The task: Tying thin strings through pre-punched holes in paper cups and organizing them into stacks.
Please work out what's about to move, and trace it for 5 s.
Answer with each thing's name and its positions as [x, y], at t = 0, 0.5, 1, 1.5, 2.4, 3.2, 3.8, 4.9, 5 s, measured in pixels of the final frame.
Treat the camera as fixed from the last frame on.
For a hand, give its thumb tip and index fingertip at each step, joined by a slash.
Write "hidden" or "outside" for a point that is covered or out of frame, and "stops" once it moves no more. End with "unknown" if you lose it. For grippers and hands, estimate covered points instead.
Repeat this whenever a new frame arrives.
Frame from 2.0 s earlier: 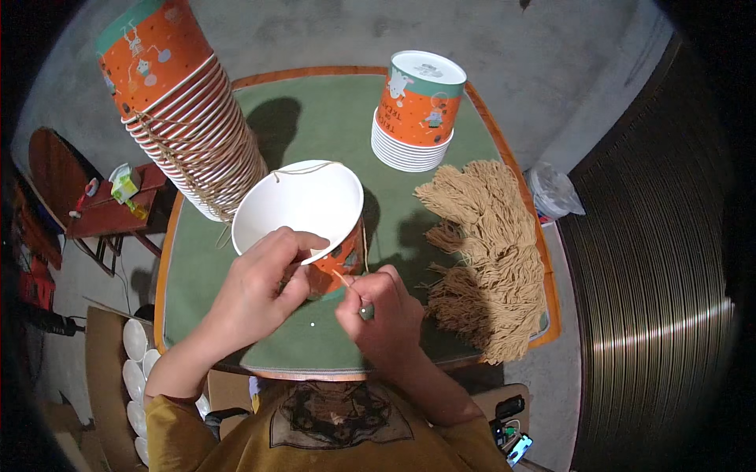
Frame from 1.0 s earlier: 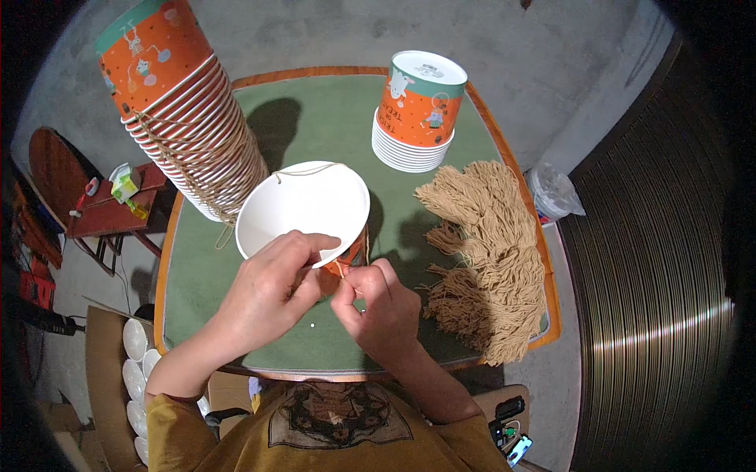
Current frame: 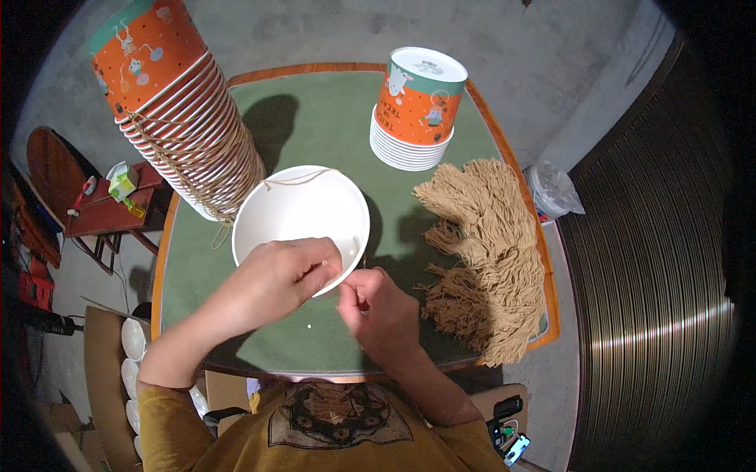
thin tan string: [360, 262] [377, 236] [330, 199] [316, 206] [318, 218] [319, 211] [319, 222] stops
left hand: [334, 280]/[330, 276] [343, 241]/[343, 244] [353, 252]/[352, 237] [361, 259]/[365, 262] [370, 263]/[371, 267] [359, 268]/[365, 260] [362, 268]/[370, 253] [353, 275]/[349, 266] [352, 275]/[348, 267]
right hand: [348, 286]/[356, 283] [373, 271]/[373, 255] [374, 232]/[372, 224] [349, 212]/[342, 205] [366, 289]/[379, 275] [375, 283]/[383, 265] [369, 276]/[382, 269] [359, 287]/[373, 277] [360, 287]/[373, 276]

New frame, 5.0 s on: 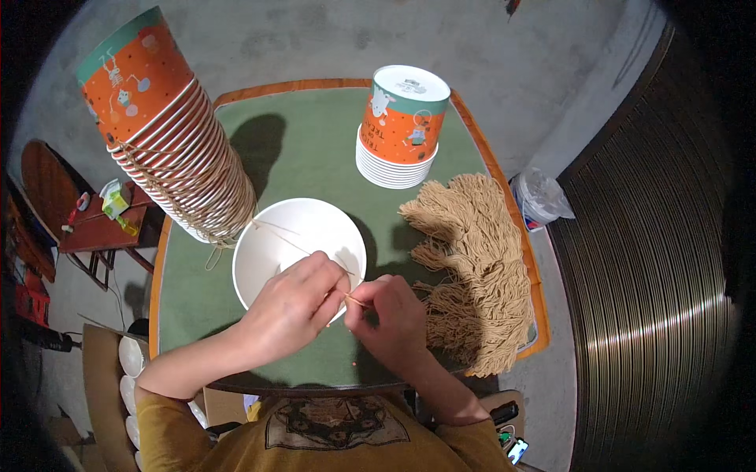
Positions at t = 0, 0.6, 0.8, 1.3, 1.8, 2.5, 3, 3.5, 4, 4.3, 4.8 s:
left hand: [341, 297]/[337, 290] [343, 295]/[336, 288] [345, 294]/[338, 281] [350, 290]/[342, 275] stops
right hand: [350, 308]/[361, 298] [352, 305]/[363, 298] [356, 299]/[363, 298] [362, 296]/[372, 285] [360, 299]/[373, 288] [361, 297]/[369, 287] [364, 294]/[375, 286] [360, 297]/[367, 289] [370, 291]/[375, 286] [359, 304]/[367, 289] [364, 299]/[367, 294]

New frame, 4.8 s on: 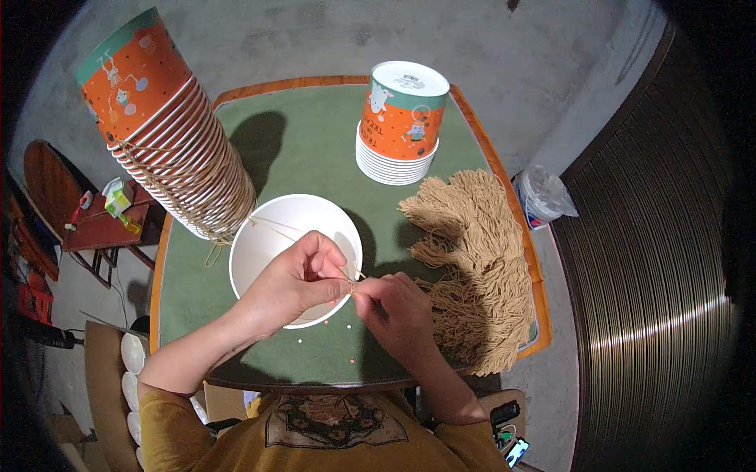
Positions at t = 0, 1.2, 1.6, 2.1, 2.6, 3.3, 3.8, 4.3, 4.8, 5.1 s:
orange printed paper cup: [295, 250] [295, 250] [295, 250] [295, 250] [290, 253] [285, 242] [285, 244] [283, 243] [310, 237] [306, 231]
thin tan string: [295, 240] [300, 243] [301, 246] [299, 245] [289, 244] [317, 279] [313, 280] [302, 283] [320, 281] [352, 277]
left hand: [346, 288]/[340, 266] [338, 290]/[339, 283] [337, 293]/[337, 283] [336, 292]/[334, 286] [335, 288]/[329, 281] [261, 310]/[248, 301] [299, 328]/[303, 329] [287, 310]/[293, 307] [274, 292]/[283, 291] [271, 294]/[275, 289]
right hand: [360, 295]/[363, 290] [357, 304]/[364, 298] [354, 307]/[361, 302] [355, 306]/[361, 303] [338, 317]/[346, 314] [326, 340]/[324, 334] [314, 350]/[306, 348] [305, 369]/[303, 368] [306, 363]/[292, 358] [346, 333]/[312, 315]

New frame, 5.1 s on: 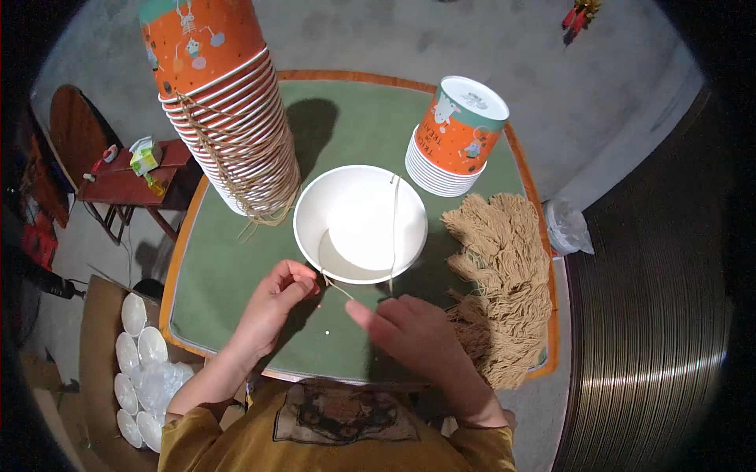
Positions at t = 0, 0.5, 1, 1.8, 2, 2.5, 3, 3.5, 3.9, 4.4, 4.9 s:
orange printed paper cup: [360, 225] [361, 228] [298, 29] outside [185, 6] [192, 30] [203, 29] stops
orange printed paper cup: [461, 126] [461, 126] [461, 126] [461, 126] [461, 126] [461, 126] [460, 123] [466, 124] [481, 108] [541, 91] [508, 179]
thin tan string: [391, 277] [436, 214] [367, 143] [227, 31] [222, 51] [227, 89] [211, 115] stops
left hand: [310, 281]/[314, 277] [302, 277]/[294, 207] unknown
right hand: [381, 331]/[354, 309] [437, 231]/[437, 225] [408, 9]/[412, 22] outside [234, 22]/outside [241, 78]/[244, 39] [449, 102]/[457, 83] [470, 110]/[477, 103] [500, 97]/[507, 93] [585, 138]/[593, 130] [530, 261]/[545, 262]

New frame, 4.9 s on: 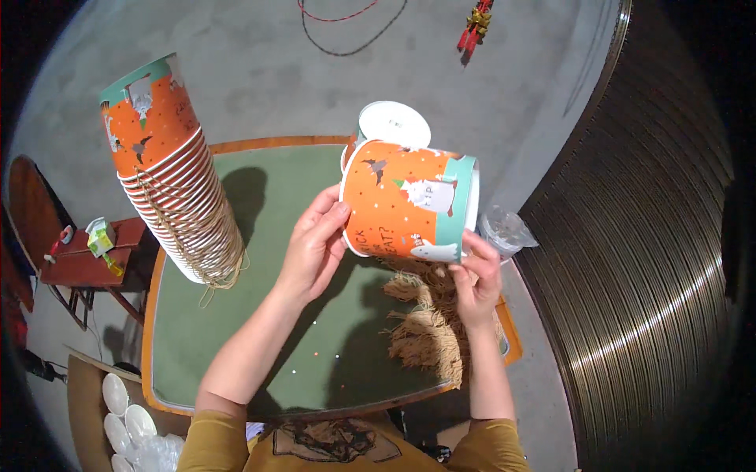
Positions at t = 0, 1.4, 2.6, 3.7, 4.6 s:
orange printed paper cup: [408, 203] [328, 269] [322, 278] [305, 267] [303, 266]
left hand: [343, 202]/[356, 187] [295, 262]/[302, 250] [285, 256]/[295, 257] [301, 289]/[306, 280] [308, 322]/[317, 302]
right hand: [449, 264]/[461, 260] [337, 336]/[340, 327] [346, 337]/[344, 330] [333, 306]/[322, 280] [470, 291]/[475, 290]

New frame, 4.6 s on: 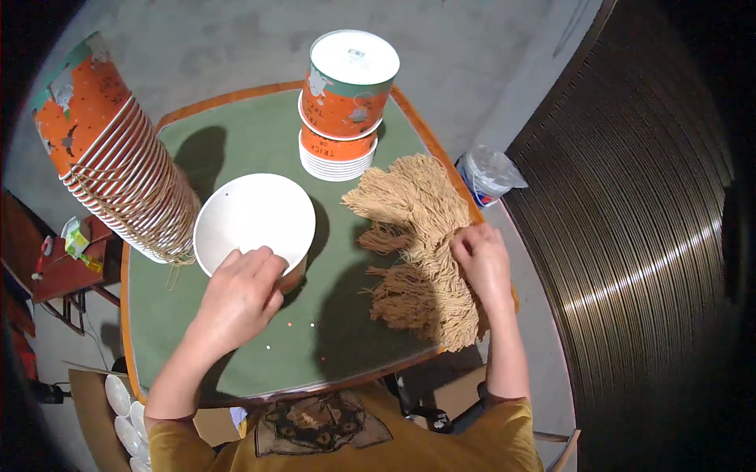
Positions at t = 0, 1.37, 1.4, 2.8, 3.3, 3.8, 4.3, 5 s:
thin tan string: [454, 240] [314, 287] [314, 290] [304, 286] [283, 261] [283, 262] [289, 269] [310, 251]
small metal awl: hidden hidden hidden [342, 306] [313, 282] [310, 283] [315, 287] hidden
left hand: [271, 295]/[277, 272] [315, 305]/[323, 309] [312, 306]/[322, 311] [268, 287]/[262, 268] [253, 275]/[266, 246] [254, 279]/[270, 248] [281, 271]/[288, 263] [297, 247]/[296, 237]
right hand: [458, 241]/[463, 240] [316, 275]/[313, 276] [314, 274]/[311, 275] [312, 295]/[317, 291] [289, 273]/[295, 262] [288, 271]/[294, 263] [296, 279]/[302, 270] [306, 257]/[315, 252]

